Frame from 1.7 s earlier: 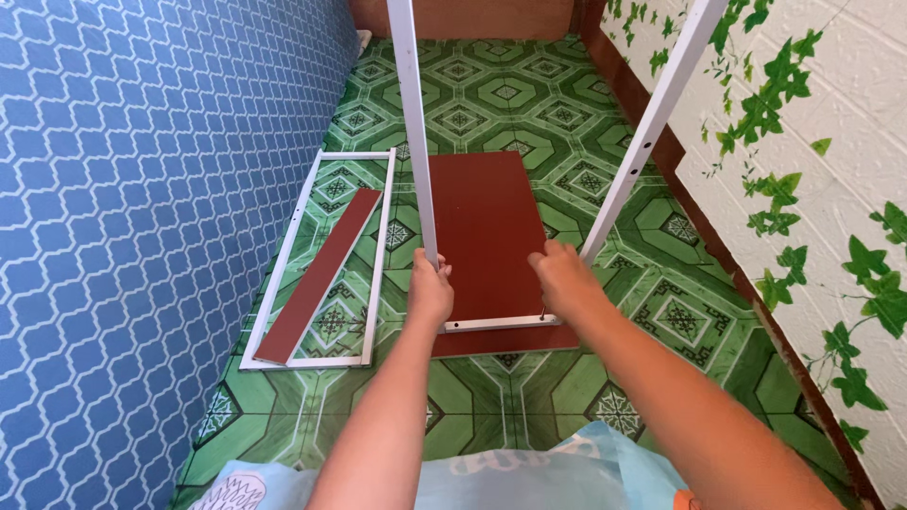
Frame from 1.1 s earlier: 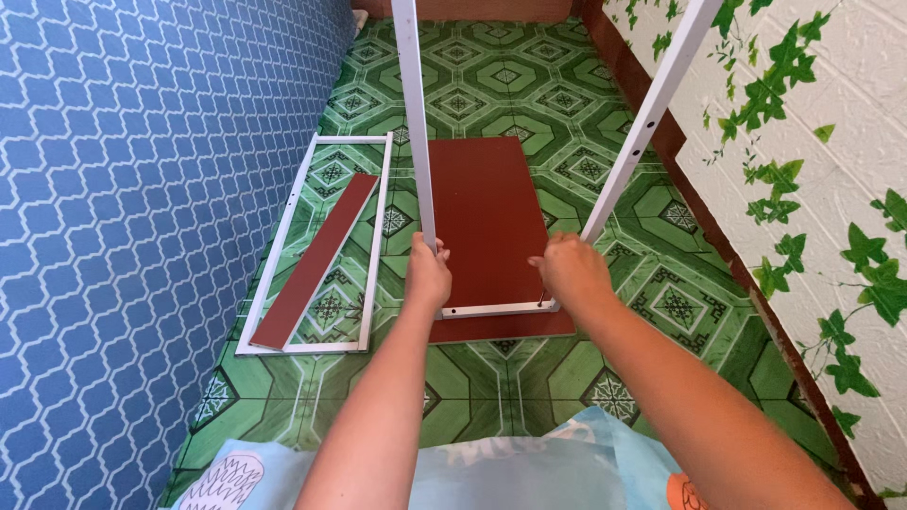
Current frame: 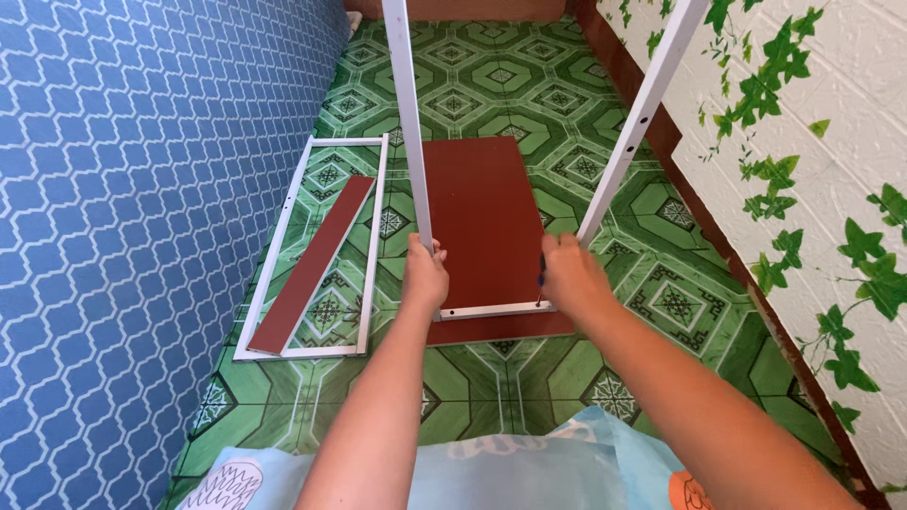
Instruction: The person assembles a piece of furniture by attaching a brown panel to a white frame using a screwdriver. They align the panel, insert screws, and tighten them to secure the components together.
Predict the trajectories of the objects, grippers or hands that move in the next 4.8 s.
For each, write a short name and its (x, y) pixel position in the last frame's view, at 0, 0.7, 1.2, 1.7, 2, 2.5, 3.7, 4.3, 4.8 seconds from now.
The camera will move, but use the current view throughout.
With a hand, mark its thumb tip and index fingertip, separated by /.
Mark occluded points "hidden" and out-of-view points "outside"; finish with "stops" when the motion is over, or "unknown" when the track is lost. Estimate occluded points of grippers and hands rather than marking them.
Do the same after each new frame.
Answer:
right hand: (550, 281)/(550, 250) (541, 276)/(533, 239) (536, 273)/(531, 258) (539, 268)/(558, 256) (557, 268)/(544, 248) (539, 263)/(555, 238) (542, 275)/(540, 241) (545, 277)/(543, 250) (555, 280)/(534, 249)

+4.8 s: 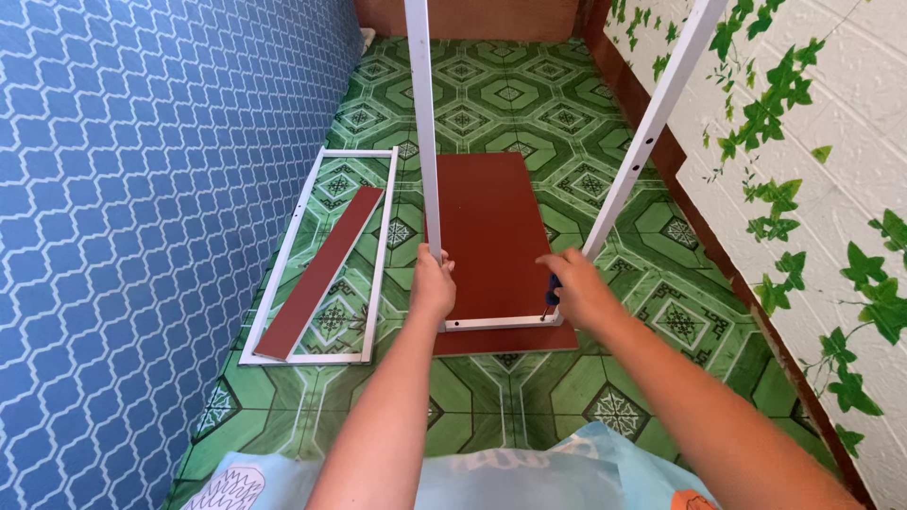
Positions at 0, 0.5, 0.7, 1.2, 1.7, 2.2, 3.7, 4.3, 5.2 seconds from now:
right hand: (561, 294)/(541, 263) (551, 286)/(562, 275) (556, 283)/(561, 278) (561, 287)/(563, 248) (539, 285)/(549, 276) (562, 290)/(559, 267) (536, 285)/(546, 280) (553, 288)/(553, 265) (555, 281)/(556, 245)

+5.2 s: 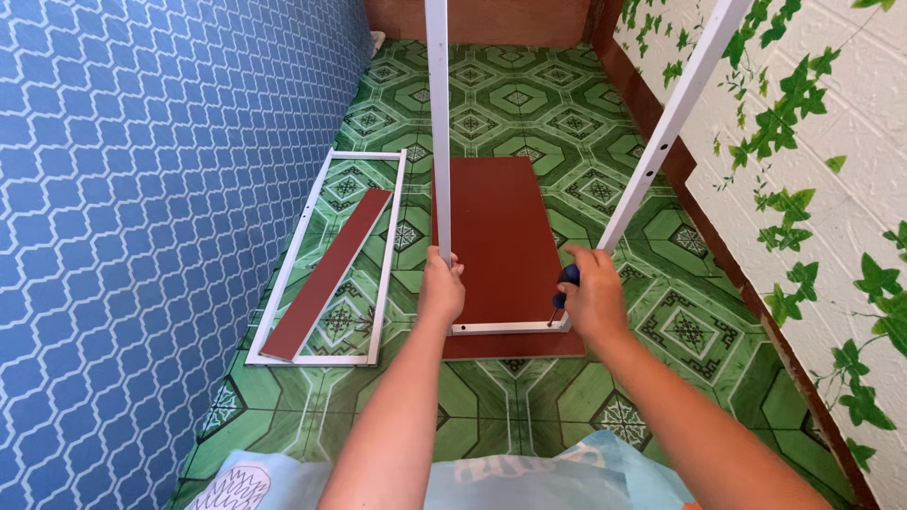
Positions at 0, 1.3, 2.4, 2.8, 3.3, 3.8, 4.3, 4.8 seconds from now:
right hand: (565, 285)/(567, 249) (549, 276)/(553, 268) (557, 283)/(572, 249) (551, 284)/(558, 276) (574, 292)/(552, 256) (542, 280)/(558, 260) (559, 284)/(554, 259) (549, 287)/(559, 275)

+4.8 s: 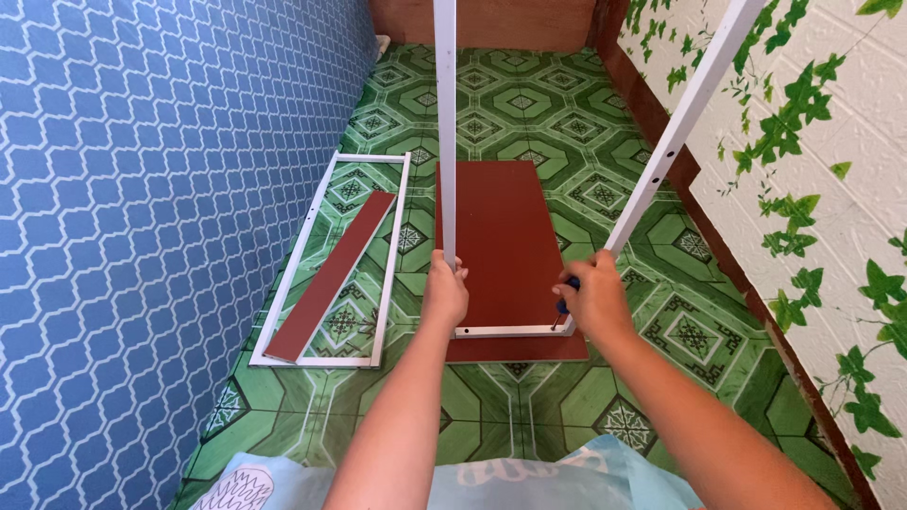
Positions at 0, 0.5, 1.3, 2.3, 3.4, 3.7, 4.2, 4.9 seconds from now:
blue and black screwdriver: (565, 297) (560, 296) (570, 299) (562, 296) (571, 312) (583, 306) (575, 295) (583, 299)
left hand: (454, 274)/(452, 260) (456, 273)/(454, 263) (456, 273)/(451, 262) (455, 278)/(453, 259) (458, 274)/(455, 262) (462, 281)/(451, 273) (466, 303)/(440, 283) (458, 268)/(452, 262)
right hand: (555, 289)/(565, 278) (565, 295)/(555, 275) (567, 288)/(572, 280) (562, 296)/(572, 281) (570, 307)/(587, 304) (600, 310)/(584, 294) (601, 298)/(576, 298) (585, 299)/(588, 281)

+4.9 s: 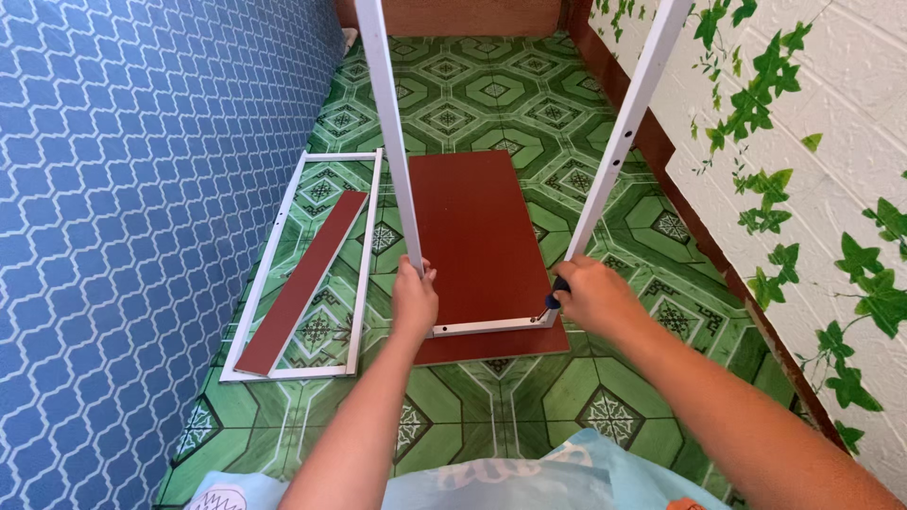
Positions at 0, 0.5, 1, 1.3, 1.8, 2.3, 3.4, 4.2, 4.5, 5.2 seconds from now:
blue and black screwdriver: (554, 296) (550, 290) (549, 290) (538, 284) (536, 284) (537, 283) (535, 281) (535, 286) (540, 288) (536, 294)
left hand: (428, 272)/(422, 266) (425, 273)/(423, 260) (426, 272)/(424, 259) (425, 271)/(423, 259) (426, 273)/(424, 258) (426, 272)/(424, 258) (428, 272)/(425, 260) (426, 274)/(424, 260) (432, 271)/(424, 260) (421, 300)/(418, 286)
right hand: (556, 296)/(558, 277) (552, 294)/(559, 279) (555, 287)/(542, 274) (525, 271)/(529, 249) (543, 273)/(533, 262) (527, 269)/(549, 257) (539, 274)/(522, 247) (520, 268)/(546, 269) (532, 281)/(537, 273) (523, 282)/(534, 237)

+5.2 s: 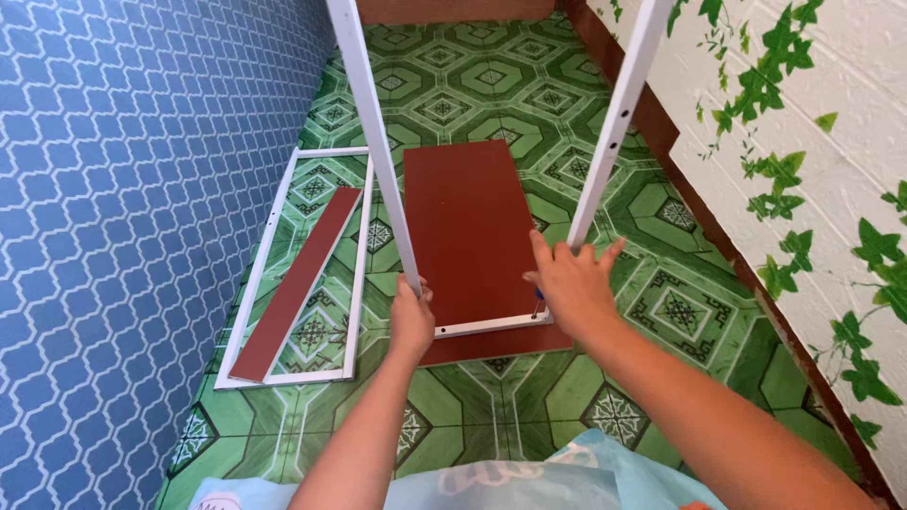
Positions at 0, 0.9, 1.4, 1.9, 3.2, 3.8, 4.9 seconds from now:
blue and black screwdriver: (540, 290) (541, 283) (542, 282) (547, 280) (541, 274) stops
white metal frame: (489, 324) (485, 329) (485, 329) (487, 334) (499, 330) (501, 329) (509, 328)
left hand: (422, 298)/(419, 284) (538, 320)/(517, 256) (545, 292)/(531, 235) (546, 300)/(549, 246) (543, 282)/(543, 245) (541, 284)/(539, 249) (554, 278)/(547, 244)
right hand: (526, 279)/(536, 231) (532, 283)/(538, 244) (546, 256)/(556, 239) (570, 212)/(618, 180) (570, 217)/(599, 197) stops

